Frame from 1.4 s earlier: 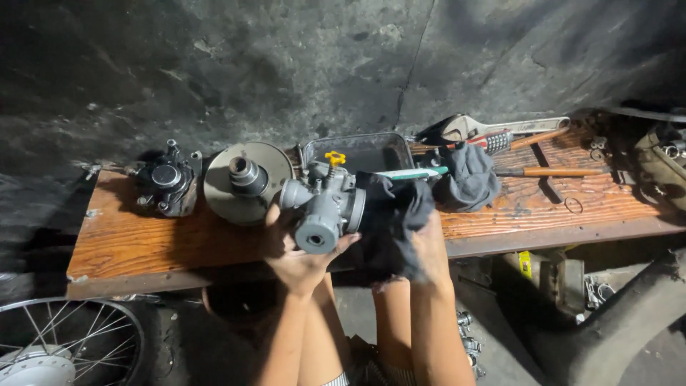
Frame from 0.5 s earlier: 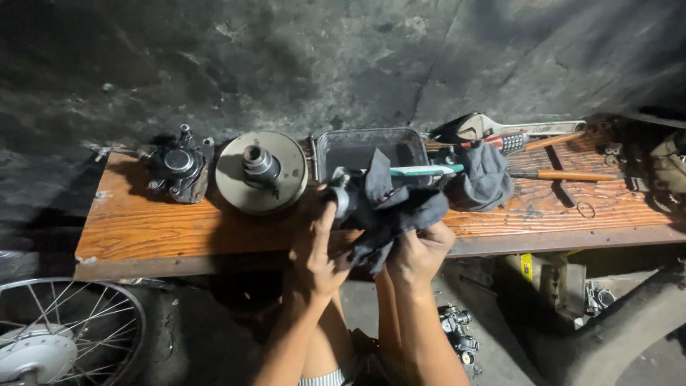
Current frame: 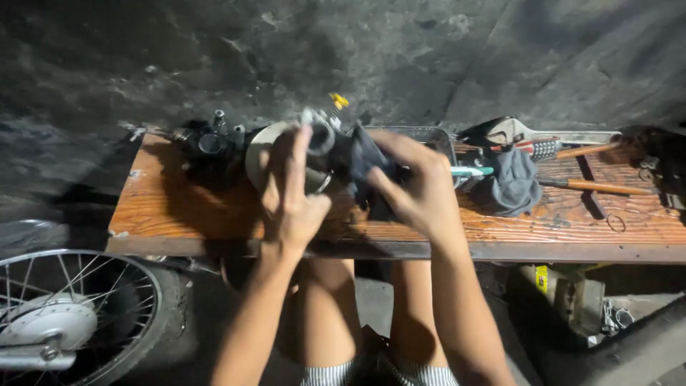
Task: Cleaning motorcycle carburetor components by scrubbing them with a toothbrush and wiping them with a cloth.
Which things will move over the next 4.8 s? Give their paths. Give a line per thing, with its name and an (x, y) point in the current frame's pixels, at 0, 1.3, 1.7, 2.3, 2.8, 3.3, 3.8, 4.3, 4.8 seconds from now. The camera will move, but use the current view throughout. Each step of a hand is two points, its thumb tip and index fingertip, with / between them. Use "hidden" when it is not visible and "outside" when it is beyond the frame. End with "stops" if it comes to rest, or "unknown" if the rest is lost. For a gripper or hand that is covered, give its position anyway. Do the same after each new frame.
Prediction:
carburetor body with yellow knob: (324, 142) (276, 111) (269, 112) (264, 117) (255, 118) stops
dark gray cloth: (371, 172) (309, 119) (302, 108) (358, 75) (398, 152) (425, 220) (441, 222) (609, 176) (635, 178)
left hand: (335, 166)/(309, 126) (281, 163)/(244, 111) (283, 165)/(237, 115) (277, 169)/(234, 128) (374, 183)/(349, 165) (415, 194)/(407, 189) (382, 154)/(445, 128) (458, 150)/(458, 128) (485, 172)/(490, 155)
right hand: (365, 172)/(363, 137) (307, 107)/(301, 103) (303, 109)/(300, 111) (364, 60)/(359, 60) (431, 115)/(427, 110) (435, 205)/(432, 202) (476, 211)/(457, 205) (626, 201)/(624, 193) (659, 167)/(654, 148)

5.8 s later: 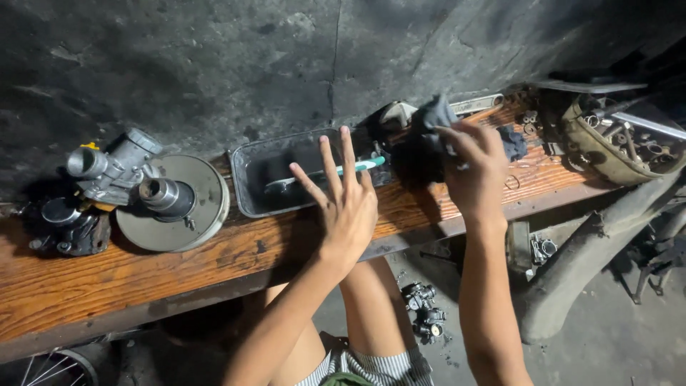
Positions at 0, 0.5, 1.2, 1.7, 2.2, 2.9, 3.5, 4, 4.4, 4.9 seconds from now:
lighter gray cloth: (437, 127) (331, 113) stops
small metal carburetor float bowl: hidden hidden (364, 109) (259, 124) (232, 127) (220, 122) (228, 136) (230, 133) (238, 146) (235, 147)
green and white toothbrush: (328, 173) (328, 173) (328, 173) (328, 173) (328, 173) (261, 153) (259, 139) (249, 99) (234, 115) (233, 121)
left hand: (361, 190)/(361, 172) (371, 203)/(373, 178) (297, 189)/(279, 129) (233, 140)/(243, 103) (223, 133)/(216, 98) (219, 132)/(199, 92) (233, 158)/(215, 105) (242, 164)/(222, 112) (240, 176)/(228, 123) (241, 174)/(229, 121)
right hand: (445, 160)/(434, 135) (384, 185)/(377, 140) (370, 148)/(360, 67) (269, 159)/(247, 85) (289, 152)/(273, 107) (311, 171)/(306, 156) (315, 153)/(310, 141) (307, 124)/(302, 111) (300, 139)/(286, 129) (299, 141)/(284, 134)

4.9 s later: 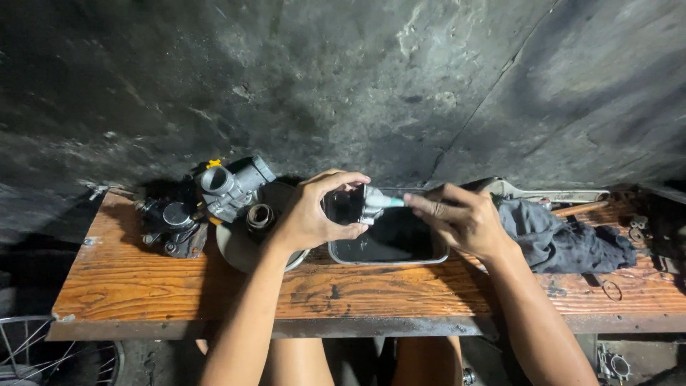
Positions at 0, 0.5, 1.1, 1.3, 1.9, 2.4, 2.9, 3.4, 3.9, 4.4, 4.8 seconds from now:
left hand: (365, 232)/(369, 179) (365, 231)/(368, 180) (366, 233)/(371, 181) (366, 233)/(370, 181) (363, 235)/(369, 183) (363, 235)/(366, 184) (365, 233)/(364, 182) (366, 228)/(361, 175) (368, 232)/(365, 180) (370, 217)/(369, 168) (374, 241)/(376, 182)

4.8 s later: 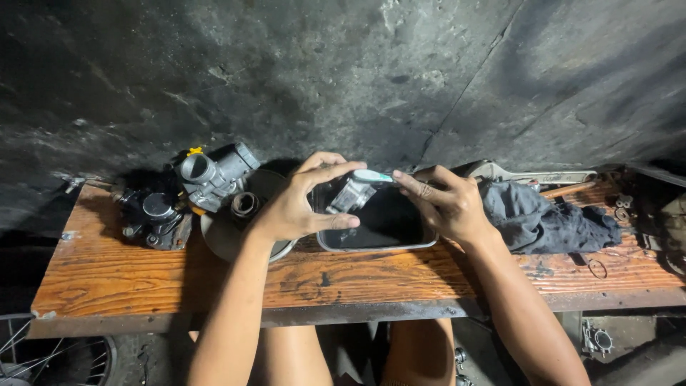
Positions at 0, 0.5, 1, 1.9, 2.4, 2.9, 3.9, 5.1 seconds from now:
small metal carburetor float bowl: (350, 194) (349, 198) (347, 191) (346, 187) (337, 184) (343, 184) (339, 183) (346, 190)
green and white toothbrush: (397, 179) (392, 186) (387, 193) (390, 192) (397, 184) (390, 195) (394, 190) (390, 199)
left hand: (361, 225)/(362, 164) (365, 234)/(356, 176) (368, 230)/(345, 174) (371, 225)/(342, 176) (368, 219)/(334, 171) (368, 217)/(340, 175) (373, 215)/(338, 160) (338, 173)/(347, 161)
right hand: (408, 187)/(398, 177) (403, 195)/(394, 184) (399, 198)/(389, 190) (403, 197)/(392, 190) (407, 193)/(397, 182) (400, 199)/(388, 192) (405, 195)/(395, 186) (402, 201)/(392, 196)

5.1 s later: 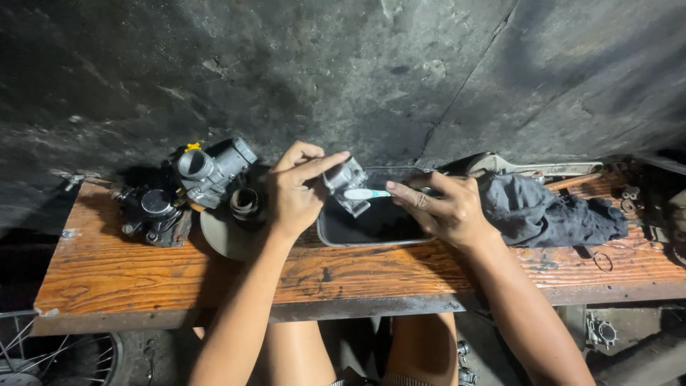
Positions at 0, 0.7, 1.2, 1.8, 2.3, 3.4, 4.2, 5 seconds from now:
small metal carburetor float bowl: (346, 184) (342, 181) (337, 177) (340, 186) (341, 185) (335, 182) (337, 172) (350, 167)
green and white toothbrush: (391, 193) (387, 201) (391, 199) (404, 194) (409, 192) (406, 179) (399, 170) (405, 187)
left hand: (338, 168)/(347, 155) (335, 170)/(343, 154) (328, 163)/(335, 149) (339, 167)/(346, 159) (340, 169)/(347, 162) (334, 170)/(332, 152) (337, 174)/(344, 142) (349, 177)/(335, 128)
right hand: (403, 196)/(393, 190) (398, 202)/(387, 197) (402, 199)/(392, 194) (396, 193)/(389, 190) (403, 193)/(395, 193) (412, 185)/(403, 174) (406, 178)/(398, 163) (408, 190)/(418, 177)

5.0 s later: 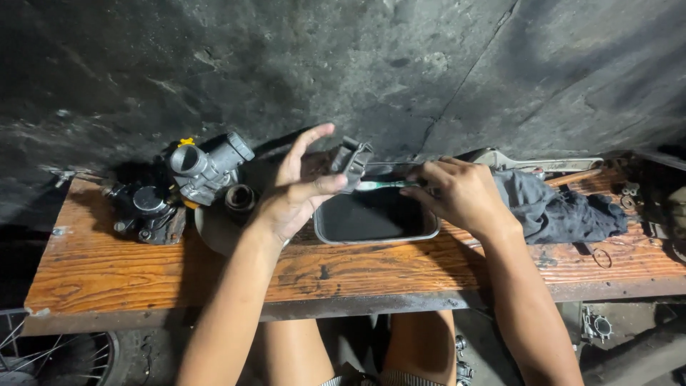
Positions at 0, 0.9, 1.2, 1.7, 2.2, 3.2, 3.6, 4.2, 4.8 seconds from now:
small metal carburetor float bowl: (349, 164) (348, 168) (358, 180) (355, 174) (348, 170) (352, 176) (345, 176) (350, 172) (359, 176)
green and white toothbrush: (405, 184) (427, 163) (414, 164) (409, 176) (415, 176) (411, 171) (407, 178) (411, 169) (412, 175)
left hand: (348, 175)/(334, 124) (353, 197)/(345, 139) (356, 206)/(357, 140) (352, 204)/(352, 132) (351, 200)/(344, 126) (348, 202)/(349, 130) (346, 198)/(342, 126) (357, 192)/(349, 138) (367, 204)/(344, 136)
right hand: (408, 188)/(418, 174) (431, 167)/(431, 163) (419, 171)/(415, 164) (415, 180)/(413, 174) (420, 180)/(418, 174) (416, 174)/(415, 167) (412, 178)/(410, 172) (415, 172)/(414, 165) (415, 176)/(415, 171)

